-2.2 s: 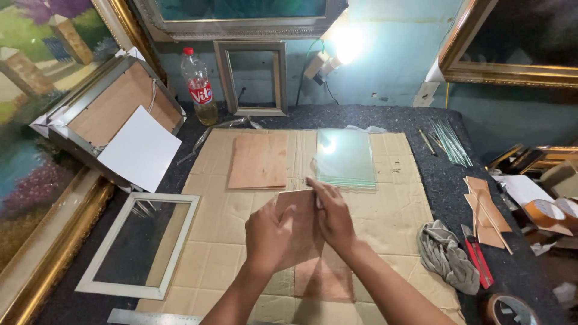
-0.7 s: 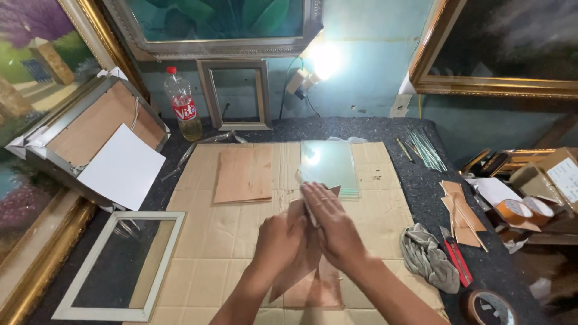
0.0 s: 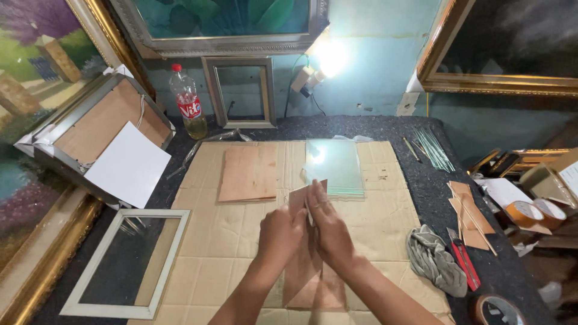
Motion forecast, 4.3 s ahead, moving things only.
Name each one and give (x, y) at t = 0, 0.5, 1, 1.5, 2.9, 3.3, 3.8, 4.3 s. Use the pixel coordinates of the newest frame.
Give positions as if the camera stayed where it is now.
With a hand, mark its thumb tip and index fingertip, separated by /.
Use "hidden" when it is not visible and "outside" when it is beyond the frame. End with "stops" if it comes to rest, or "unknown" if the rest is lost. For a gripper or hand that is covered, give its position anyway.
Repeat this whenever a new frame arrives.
thin brown plywood board: (305, 235) (306, 242) (309, 246) (311, 249) (320, 240) (323, 243) stops
small folded piece of sandpaper: (310, 208) (313, 204) (308, 208) (303, 221) (344, 206) (337, 209) (336, 211) (324, 213)
left hand: (302, 210)/(295, 224) (304, 213)/(299, 228) (309, 214)/(306, 225) (303, 226)/(303, 234) (321, 219)/(314, 232) (335, 223)/(326, 231) (326, 216)/(316, 227) (317, 219)/(312, 230)
right hand: (314, 213)/(309, 181) (319, 206)/(307, 183) (313, 205)/(299, 186) (297, 214)/(284, 207) (347, 201)/(329, 193) (339, 206)/(326, 190) (342, 208)/(334, 186) (325, 213)/(316, 195)

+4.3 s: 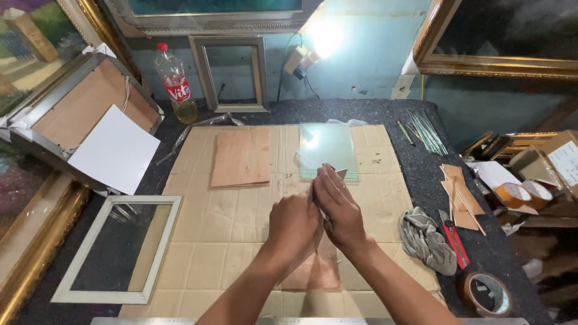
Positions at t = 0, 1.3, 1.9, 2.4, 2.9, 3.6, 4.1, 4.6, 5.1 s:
thin brown plywood board: (316, 229) (316, 228) (316, 227) (318, 225) (317, 230) (312, 228) (306, 226) (305, 224) (313, 227)
small folded piece of sandpaper: (319, 197) (306, 192) (320, 196) (336, 194) (315, 196) (310, 195) (313, 194) (332, 186) (325, 181)
left hand: (312, 203)/(307, 214) (311, 208)/(309, 220) (313, 201)/(310, 217) (320, 202)/(310, 217) (311, 204)/(306, 216) (302, 208)/(307, 210) (303, 205)/(296, 220) (305, 202)/(295, 218) (313, 203)/(301, 228)
right hand: (320, 197)/(311, 179) (314, 193)/(300, 170) (326, 190)/(308, 175) (339, 194)/(321, 173) (322, 201)/(300, 178) (315, 198)/(302, 174) (313, 183)/(308, 165) (335, 183)/(327, 161) (325, 184)/(316, 167)

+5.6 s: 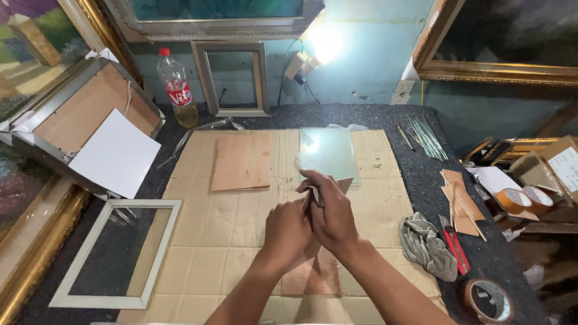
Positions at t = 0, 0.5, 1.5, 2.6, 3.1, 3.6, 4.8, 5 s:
thin brown plywood board: (312, 235) (311, 233) (308, 234) (301, 228) (298, 228) (301, 226) (314, 232) (315, 236)
small folded piece of sandpaper: (314, 195) (315, 199) (302, 210) (331, 195) (328, 197) (335, 193) (323, 198) (317, 197)
left hand: (310, 212)/(308, 221) (308, 206)/(299, 225) (304, 208)/(298, 227) (276, 180)/(285, 182) (285, 190)/(292, 190) (296, 201)/(295, 188) (312, 206)/(322, 183) (315, 210)/(317, 195)
right hand: (314, 198)/(301, 172) (321, 197)/(308, 172) (305, 207)/(288, 184) (339, 198)/(321, 172) (336, 201)/(320, 175) (342, 199)/(329, 171) (321, 199)/(323, 178) (317, 194)/(315, 170)

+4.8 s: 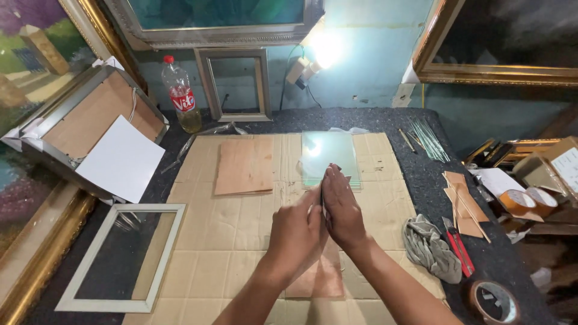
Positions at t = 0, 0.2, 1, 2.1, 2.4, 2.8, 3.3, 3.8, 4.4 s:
thin brown plywood board: (316, 233) (317, 237) (316, 233) (310, 231) (301, 232) (301, 230) (303, 227) (307, 231) (313, 234)
small folded piece of sandpaper: (324, 199) (318, 198) (316, 197) (327, 191) (323, 193) (323, 190) (328, 191) (310, 197) (321, 197)
left hand: (314, 207)/(323, 184) (316, 211)/(319, 196) (310, 204)/(312, 188) (306, 205)/(309, 182) (302, 185)/(306, 185) (298, 187)/(302, 183) (303, 192)/(300, 189) (306, 200)/(304, 189) (313, 202)/(312, 189)
right hand: (322, 200)/(324, 179) (318, 195)/(317, 171) (317, 195)/(314, 171) (333, 189)/(316, 173) (332, 192)/(312, 175) (332, 191)/(313, 176) (336, 194)/(320, 171) (316, 199)/(306, 177) (325, 194)/(317, 171)

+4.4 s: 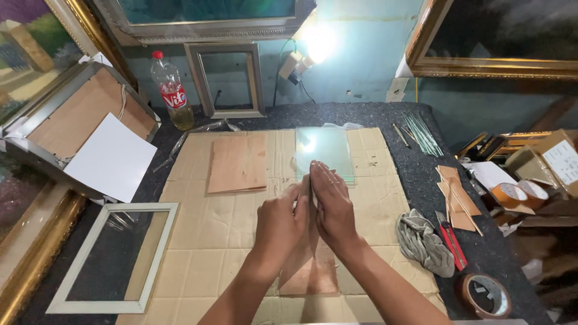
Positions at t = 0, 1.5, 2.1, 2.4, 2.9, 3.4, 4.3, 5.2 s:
thin brown plywood board: (306, 231) (307, 232) (308, 226) (308, 226) (311, 228) (308, 232) (307, 226) (318, 220)
small folded piece of sandpaper: (313, 193) (304, 203) (333, 188) (333, 189) (318, 194) (307, 202) (327, 188) (348, 189)
left hand: (306, 198)/(305, 186) (297, 205)/(298, 199) (298, 204)/(290, 191) (301, 205)/(291, 193) (307, 205)/(296, 190) (296, 206)/(298, 198) (300, 203)/(294, 196) (300, 224)/(294, 223)
right hand: (318, 191)/(310, 168) (308, 206)/(295, 180) (340, 195)/(323, 170) (342, 199)/(322, 172) (324, 197)/(310, 173) (310, 202)/(295, 181) (335, 194)/(321, 168) (343, 189)/(331, 174)

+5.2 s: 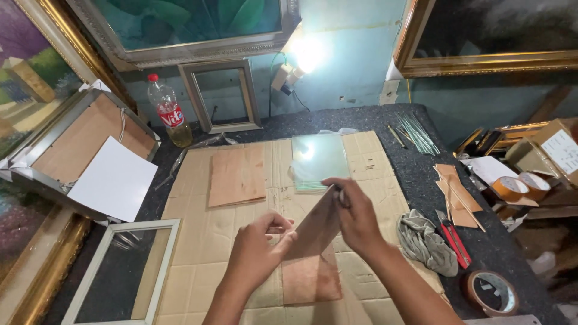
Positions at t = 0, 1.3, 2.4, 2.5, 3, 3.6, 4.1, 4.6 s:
thin brown plywood board: (314, 229) (296, 239) (303, 235) (302, 238) (301, 238) (301, 237) stops
small folded piece of sandpaper: (341, 197) (322, 210) (307, 212) (298, 219) (307, 216) (330, 207) (310, 215) (310, 220)
left hand: (295, 234)/(290, 234) (290, 225)/(281, 238) (297, 217)/(288, 235) (291, 217)/(292, 231) (293, 221)/(281, 239) (299, 220)/(287, 239) (299, 219)/(289, 239) (303, 217)/(294, 232)
right hand: (337, 196)/(323, 183) (331, 215)/(313, 192) (312, 216)/(300, 191) (300, 223)/(286, 200) (310, 218)/(298, 195) (334, 214)/(323, 188) (315, 221)/(301, 193) (313, 220)/(294, 195)

